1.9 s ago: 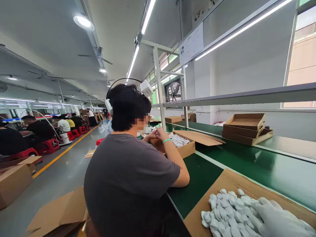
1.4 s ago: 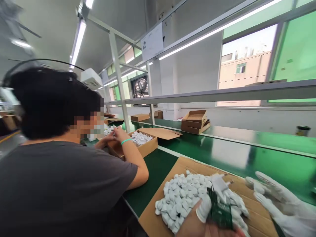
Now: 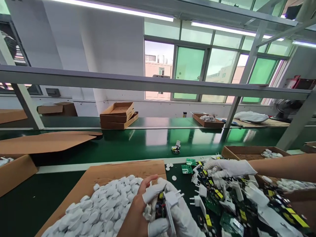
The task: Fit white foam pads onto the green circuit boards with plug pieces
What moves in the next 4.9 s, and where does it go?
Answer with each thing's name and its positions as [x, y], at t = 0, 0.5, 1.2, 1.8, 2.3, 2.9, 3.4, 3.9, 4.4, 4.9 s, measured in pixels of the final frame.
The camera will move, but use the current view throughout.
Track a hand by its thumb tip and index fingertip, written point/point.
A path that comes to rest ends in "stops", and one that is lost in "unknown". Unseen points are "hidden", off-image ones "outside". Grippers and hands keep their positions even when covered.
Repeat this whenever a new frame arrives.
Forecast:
green circuit board with white plug: [162, 207] [164, 205] [165, 201] [168, 202] [163, 204] [165, 207] [168, 215] [167, 208] [122, 183] [140, 188]
white foam pad: hidden hidden hidden hidden hidden [170, 204] [174, 204] [173, 208] [124, 177] [142, 183]
left hand: [157, 183]/[158, 180] [164, 190]/[166, 192] [157, 192]/[161, 186] [157, 193]/[163, 189] [163, 208]/[168, 196] [166, 211]/[167, 192] unknown
right hand: [219, 171]/[215, 166] [177, 175]/[171, 170] [164, 191]/[160, 176] [170, 197]/[157, 187] unknown

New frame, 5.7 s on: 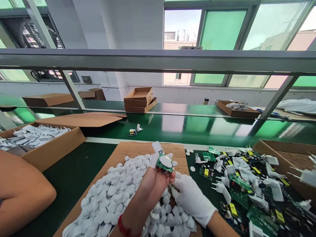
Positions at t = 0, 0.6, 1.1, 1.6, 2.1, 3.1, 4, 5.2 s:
green circuit board with white plug: [165, 164] [167, 169] [171, 171] [180, 180] [183, 184] [182, 217] [180, 220] [170, 194]
white foam pad: [166, 161] [173, 165] hidden hidden hidden hidden hidden hidden
white foam pad: hidden [181, 172] [200, 169] [195, 173] [194, 179] hidden [209, 228] [203, 201]
left hand: [161, 151]/[172, 153] [174, 160]/[174, 165] [175, 177]/[170, 155] [186, 193]/[183, 157] [193, 198]/[187, 157] outside/[210, 193] outside/[204, 178] unknown
right hand: [173, 185]/[162, 184] [176, 174]/[176, 176] [201, 159]/[202, 154] [193, 176]/[188, 161] [193, 176]/[188, 170] unknown

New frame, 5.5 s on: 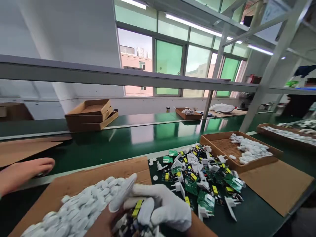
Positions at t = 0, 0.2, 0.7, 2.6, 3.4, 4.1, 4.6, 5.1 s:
green circuit board with white plug: [134, 219] [133, 202] [136, 211] outside stops
green circuit board with white plug: hidden hidden hidden hidden [100, 172] [125, 188] [115, 186] [124, 192]
white foam pad: [146, 211] [144, 191] [147, 202] hidden hidden hidden hidden hidden
left hand: [147, 189]/[146, 178] [141, 211]/[132, 175] [145, 227]/[139, 177] [172, 166]/[170, 169] [94, 173]/[105, 160] [126, 196]/[130, 166] [118, 193]/[121, 163] [132, 214]/[130, 176]
right hand: [151, 227]/[124, 194] [156, 178]/[141, 180] [152, 183]/[142, 189] [130, 230]/[133, 226] [134, 204]/[126, 186] [134, 204]/[129, 208] [136, 213]/[129, 219] [139, 201]/[138, 204]

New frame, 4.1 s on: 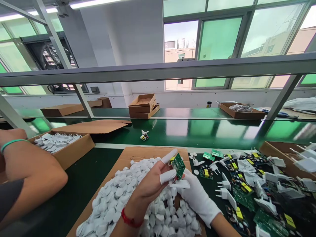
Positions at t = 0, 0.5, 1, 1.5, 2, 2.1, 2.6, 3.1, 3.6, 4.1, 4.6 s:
green circuit board with white plug: [178, 166] [170, 162] [176, 169] [177, 170] [186, 181] [185, 179] [184, 180] [191, 191] [190, 191] [194, 194] [191, 191]
left hand: [182, 173]/[179, 150] [176, 167]/[172, 145] [184, 189]/[179, 158] [184, 189]/[180, 158] [198, 204]/[197, 169] [197, 203]/[196, 169] [192, 200]/[197, 169] [198, 212]/[198, 177] [203, 214]/[198, 181] [205, 221]/[203, 180] [194, 204]/[198, 179]
right hand: [177, 182]/[173, 183] [180, 190]/[174, 191] [183, 181]/[182, 183] [187, 175]/[184, 174] [191, 188]/[184, 179] [190, 185]/[184, 176] [192, 183]/[186, 173] [198, 186]/[193, 154] [191, 195]/[175, 178] [196, 181]/[183, 181] [190, 201]/[177, 177]

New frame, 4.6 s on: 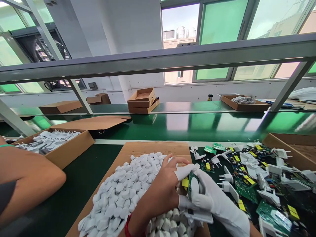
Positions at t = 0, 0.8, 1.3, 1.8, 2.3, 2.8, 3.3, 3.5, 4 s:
green circuit board with white plug: [192, 186] [198, 184] [181, 166] [196, 165] [169, 159] [175, 162] [169, 159] [176, 163] [190, 176]
white foam pad: [195, 188] [201, 186] [185, 166] [177, 161] [169, 157] [176, 159] hidden hidden hidden
white foam pad: hidden hidden hidden hidden hidden [188, 177] [197, 164] [195, 166] [200, 170]
left hand: [195, 199]/[199, 173] [203, 191]/[203, 170] [196, 183]/[190, 159] [192, 177]/[196, 174] [165, 145]/[171, 150] [179, 159]/[178, 158] [162, 168]/[167, 158] [167, 174]/[174, 157] [197, 189]/[195, 158]
right hand: [191, 198]/[178, 173] [199, 175]/[191, 173] [195, 168]/[194, 152] [194, 171]/[193, 155] [187, 171]/[180, 159] [188, 178]/[184, 179] [196, 159]/[192, 158] [198, 161]/[200, 151] [199, 175]/[197, 160]

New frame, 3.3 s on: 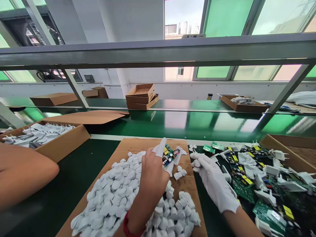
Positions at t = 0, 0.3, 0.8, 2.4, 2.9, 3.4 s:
green circuit board with white plug: [168, 157] [174, 161] [191, 176] [213, 218] [217, 220] [212, 225]
white foam pad: [197, 163] [195, 165] [201, 169] [214, 215] [220, 209] [217, 212]
left hand: [161, 166]/[166, 156] [165, 172]/[173, 155] [198, 190]/[196, 157] outside/[229, 196] outside/[223, 206] outside/[223, 209]
right hand: [196, 157]/[191, 157] [199, 160]/[200, 150] [199, 174]/[198, 159] [204, 235]/[198, 224] [246, 233]/[207, 194] outside/[211, 207]

